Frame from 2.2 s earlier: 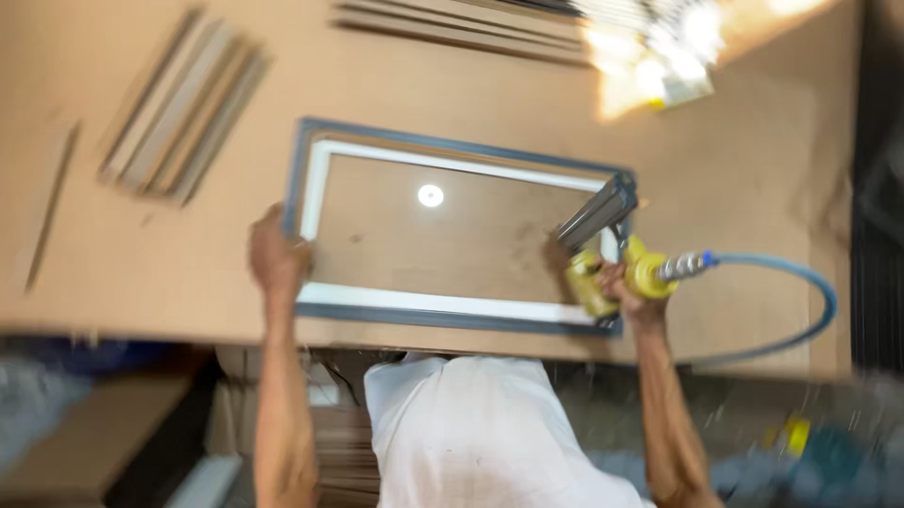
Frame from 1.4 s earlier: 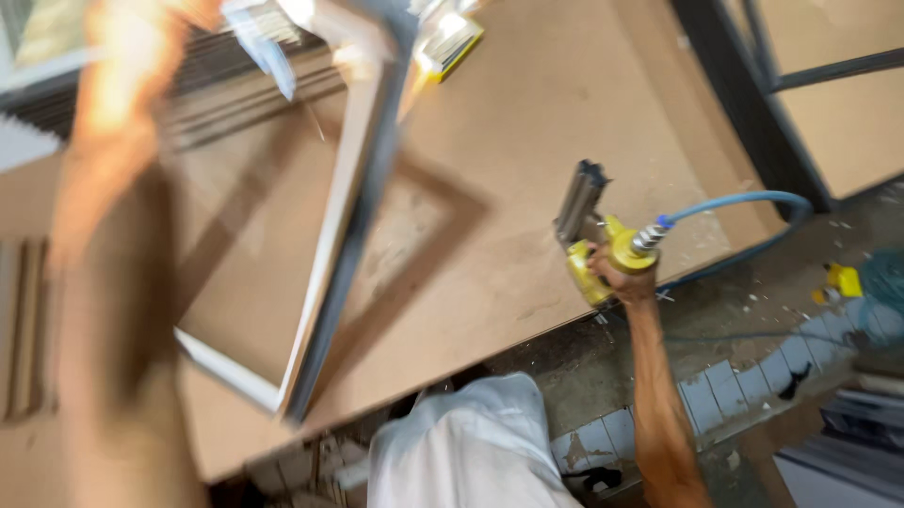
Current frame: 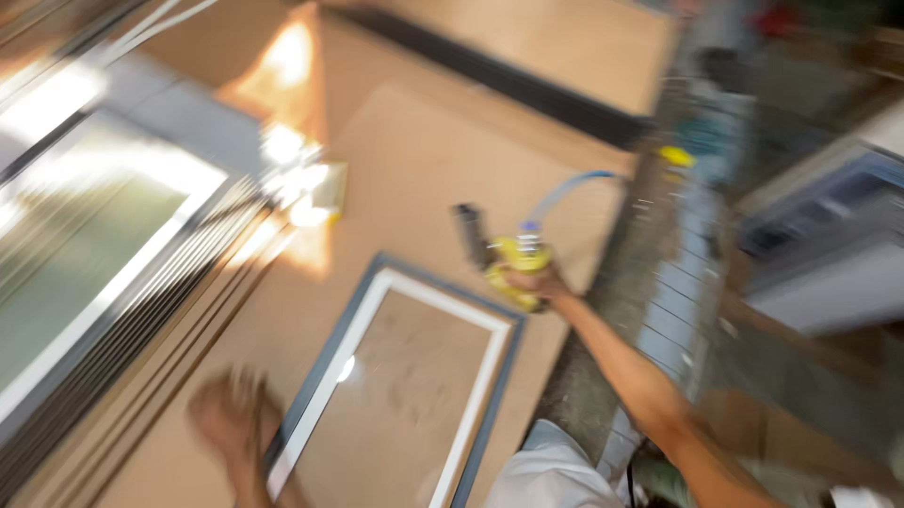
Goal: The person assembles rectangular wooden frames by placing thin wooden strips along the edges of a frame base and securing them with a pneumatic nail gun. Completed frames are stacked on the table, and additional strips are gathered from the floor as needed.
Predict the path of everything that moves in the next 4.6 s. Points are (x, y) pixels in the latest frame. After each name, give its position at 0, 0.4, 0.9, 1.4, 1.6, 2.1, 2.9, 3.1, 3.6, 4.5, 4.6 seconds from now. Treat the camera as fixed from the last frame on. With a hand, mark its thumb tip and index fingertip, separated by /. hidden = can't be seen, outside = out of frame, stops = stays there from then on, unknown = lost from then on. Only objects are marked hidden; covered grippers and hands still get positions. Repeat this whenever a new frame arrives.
grey rectangular frame with white border: (395, 402) (395, 402) (395, 402) (395, 402) (395, 402) (395, 402) (369, 448) (371, 467) (386, 464) stops
yellow pneumatic nail gun: (506, 264) (523, 258) (528, 256) (521, 257) (520, 257) (524, 260) (482, 280) (434, 305) (422, 311) (383, 377) (387, 374)
long thin wooden strip: (177, 381) (196, 366) (234, 401) (308, 437) (308, 431) (308, 425) (311, 437) (304, 440) (308, 443) (301, 438) (302, 435)
left hand: (239, 373)/(229, 367) (190, 365)/(173, 355) (235, 402)/(229, 396) (309, 446)/(301, 436) (308, 433)/(304, 421) (308, 427)/(303, 415) (326, 388)/(324, 381) (330, 389)/(326, 382) (333, 385)/(333, 375) (311, 413)/(318, 404) (311, 413)/(319, 402)
right hand: (507, 276)/(506, 262) (526, 262)/(530, 258) (529, 256)/(535, 250) (524, 259)/(527, 252) (525, 258)/(527, 251) (529, 262)/(531, 255) (492, 291)/(491, 279) (448, 315)/(446, 306) (433, 320)/(433, 315) (398, 382)/(393, 377) (400, 379)/(395, 375)

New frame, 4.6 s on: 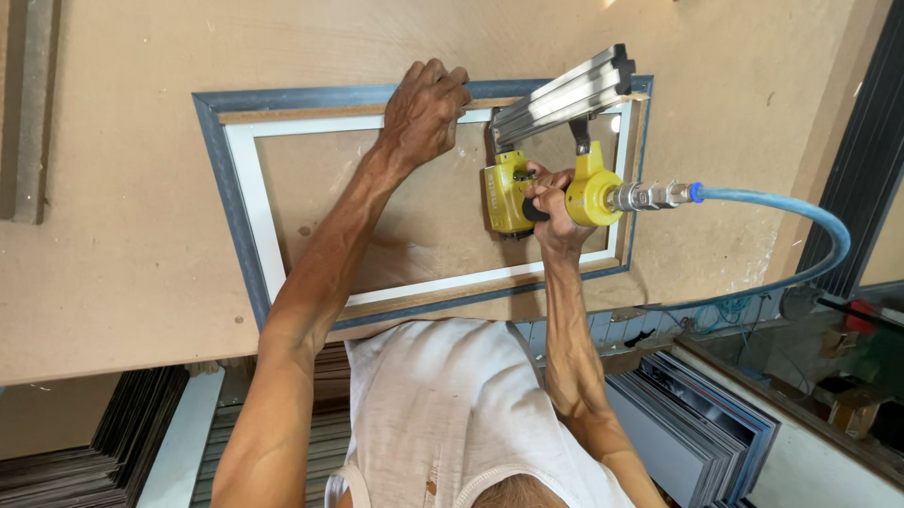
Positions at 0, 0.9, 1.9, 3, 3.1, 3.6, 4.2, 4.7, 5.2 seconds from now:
grey rectangular frame with white border: (435, 205) (438, 210) (433, 195) (433, 195) (433, 195) (406, 201) (395, 208) (392, 206) (398, 211)
yellow pneumatic nail gun: (551, 172) (370, 184) (467, 177) (446, 171) (448, 170) (430, 151) (297, 132) (296, 130) (331, 173)
long thin wooden strip: (431, 106) (454, 99) (435, 78) stops
short wooden strip: outside outside outside (245, 203) (244, 200) (243, 200) (246, 196) stops
short wooden strip: hidden hidden outside (234, 42) stops
left hand: (449, 99)/(462, 102) (348, 104)/(361, 107) (0, 84)/outside (257, 210)/(246, 198) (263, 197)/(252, 188) (252, 191)/(236, 178) (268, 194)/(244, 183) (265, 189)/(249, 179) (273, 202)/(250, 183)
right hand: (551, 188)/(557, 183) (425, 200)/(429, 193) (508, 166)/(510, 165) (459, 144)/(461, 143) (461, 142)/(465, 137) (461, 138)/(463, 135) (363, 111)/(364, 118) (371, 113)/(368, 114) (401, 153)/(399, 158)

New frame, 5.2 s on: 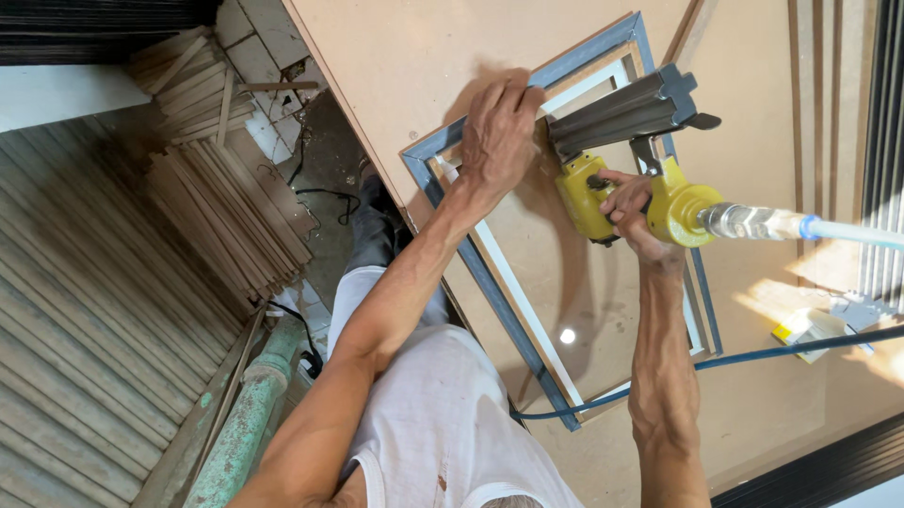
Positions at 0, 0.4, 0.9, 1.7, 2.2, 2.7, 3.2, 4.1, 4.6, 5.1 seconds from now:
grey rectangular frame with white border: (565, 233) (565, 239) (566, 238) (603, 263) (599, 264) (600, 263) (597, 264) (634, 134) hidden hidden
yellow pneumatic nail gun: (629, 176) (585, 190) (583, 191) (657, 473) (623, 463) (624, 463) (624, 463) (624, 463) hidden hidden
long thin wooden strip: (676, 209) (676, 209) (676, 209) (674, 213) (665, 211) (666, 217) (655, 215) outside hidden hidden
short wooden strip: (534, 107) (532, 109) (534, 106) (541, 85) (520, 79) (526, 89) (514, 117) outside hidden hidden
left hand: (515, 122)/(530, 97) (477, 139)/(480, 130) (479, 137)/(481, 129) (463, 108)/(464, 90) (494, 61)/(484, 49) (515, 100)/(506, 58) (522, 139)/(535, 63) (369, 20)/outside unknown
right hand: (628, 215)/(631, 217) (583, 221)/(589, 222) (581, 228)/(587, 225) (668, 489)/(667, 489) (639, 485)/(634, 467) (518, 392)/(512, 381) (502, 340)/(498, 333) (566, 286)/(595, 267) outside unknown

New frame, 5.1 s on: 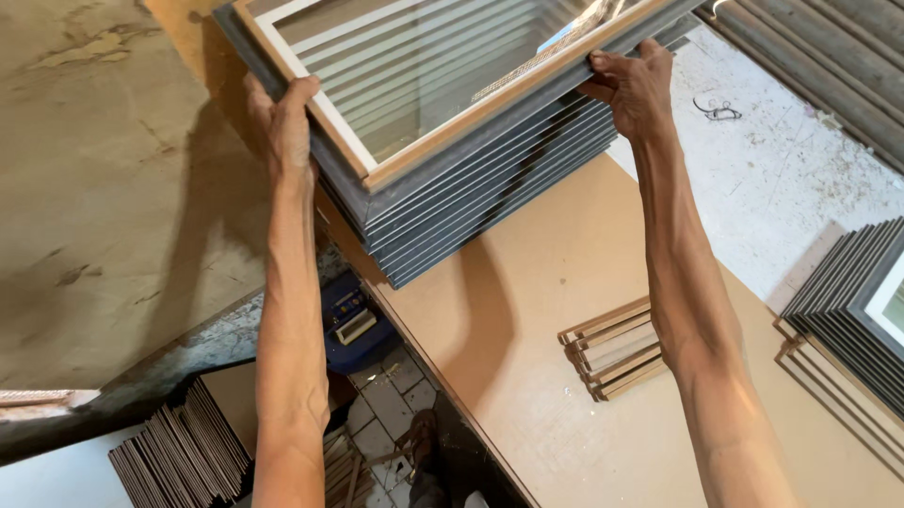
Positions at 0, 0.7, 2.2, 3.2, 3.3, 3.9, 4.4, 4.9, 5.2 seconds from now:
grey rectangular frame with white border: (452, 49) (415, 100) hidden hidden hidden hidden hidden hidden hidden
short wooden strip: (301, 92) (326, 156) hidden hidden hidden hidden hidden hidden hidden
bundle of short wooden strips: (343, 473) (343, 473) (343, 473) (343, 473) (343, 473) (319, 507) outside outside outside
left hand: (309, 82)/(274, 51) (282, 228)/(246, 207) outside/(371, 507) (329, 506)/outside (321, 502)/outside outside (311, 507)/outside (325, 497)/(329, 490) outside
right hand: (603, 52)/(614, 41) (651, 264)/(659, 245) outside/(429, 495) (349, 486)/(347, 483) (365, 479)/(358, 476) (321, 493)/(284, 478) outside/(295, 497) outside/(320, 495) outside

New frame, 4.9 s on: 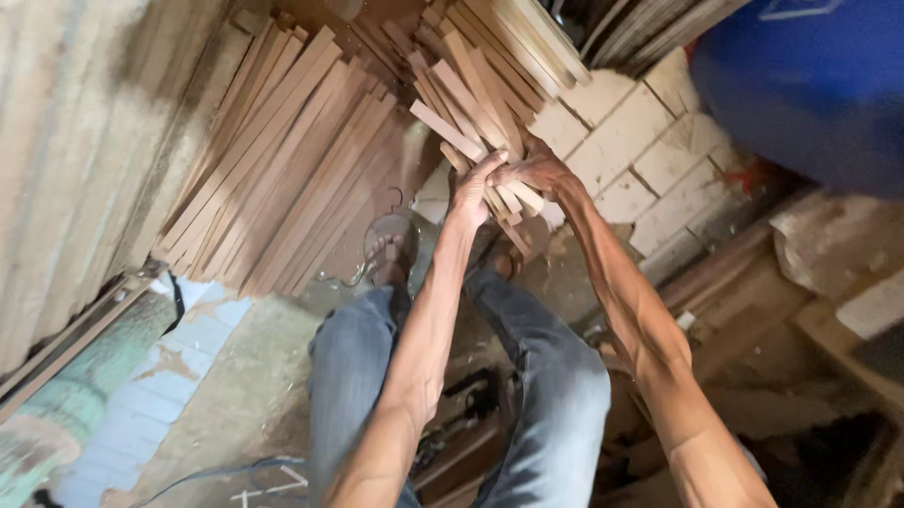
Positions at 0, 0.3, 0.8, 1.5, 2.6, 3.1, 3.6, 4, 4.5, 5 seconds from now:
bundle of short wooden strips: (477, 134) (542, 224) outside outside outside outside stops
left hand: (518, 123)/(517, 115) (584, 284)/(564, 234) outside outside outside outside outside outside outside outside
right hand: (464, 177)/(494, 92) (543, 333)/(571, 211) outside outside outside outside outside outside outside outside

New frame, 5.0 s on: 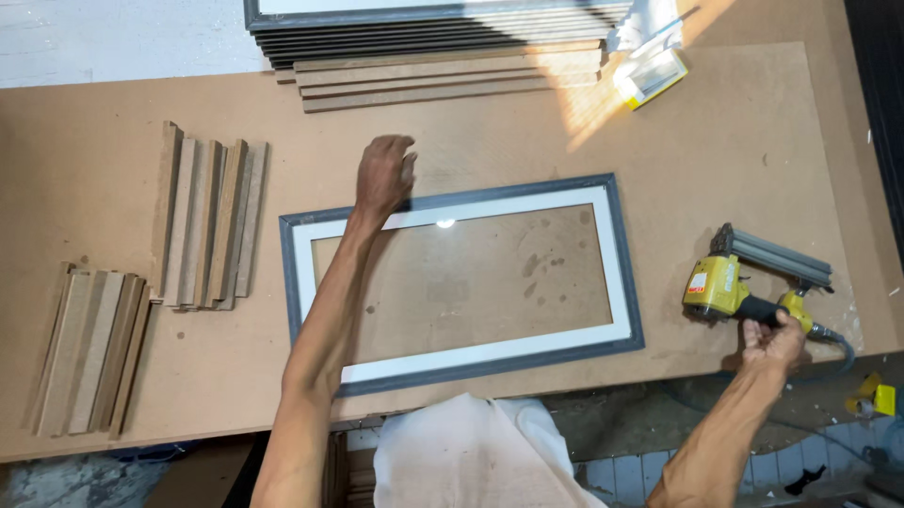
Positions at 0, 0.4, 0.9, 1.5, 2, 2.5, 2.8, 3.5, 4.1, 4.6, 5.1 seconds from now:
yellow pneumatic nail gun: (753, 286) (757, 293) (732, 249) (735, 259) (733, 263) (609, 249) (612, 249) (542, 252) (522, 255) (429, 260) (437, 269)
long thin wooden strip: (452, 93) (451, 107) (443, 167) (457, 215) (460, 219) (452, 223) (452, 226) (451, 222) (456, 218) stops
left hand: (413, 154)/(409, 140) (448, 113)/(439, 105) (431, 174)/(435, 165) (454, 219)/(458, 211) (498, 214)/(502, 208) (501, 216)/(506, 213) (502, 220)/(507, 218) (476, 220)/(483, 213) (472, 217)/(479, 210) (390, 227)/(392, 229) (395, 228)/(401, 231)
right hand: (785, 302)/(781, 308) (787, 298)/(789, 298) (730, 241)/(737, 243) (739, 255)/(760, 254) (740, 264)/(773, 249) (615, 260)/(625, 256) (619, 267)/(626, 260) (553, 274)/(556, 268) (536, 276)/(539, 269) (447, 272)/(448, 266) (462, 284)/(463, 278)

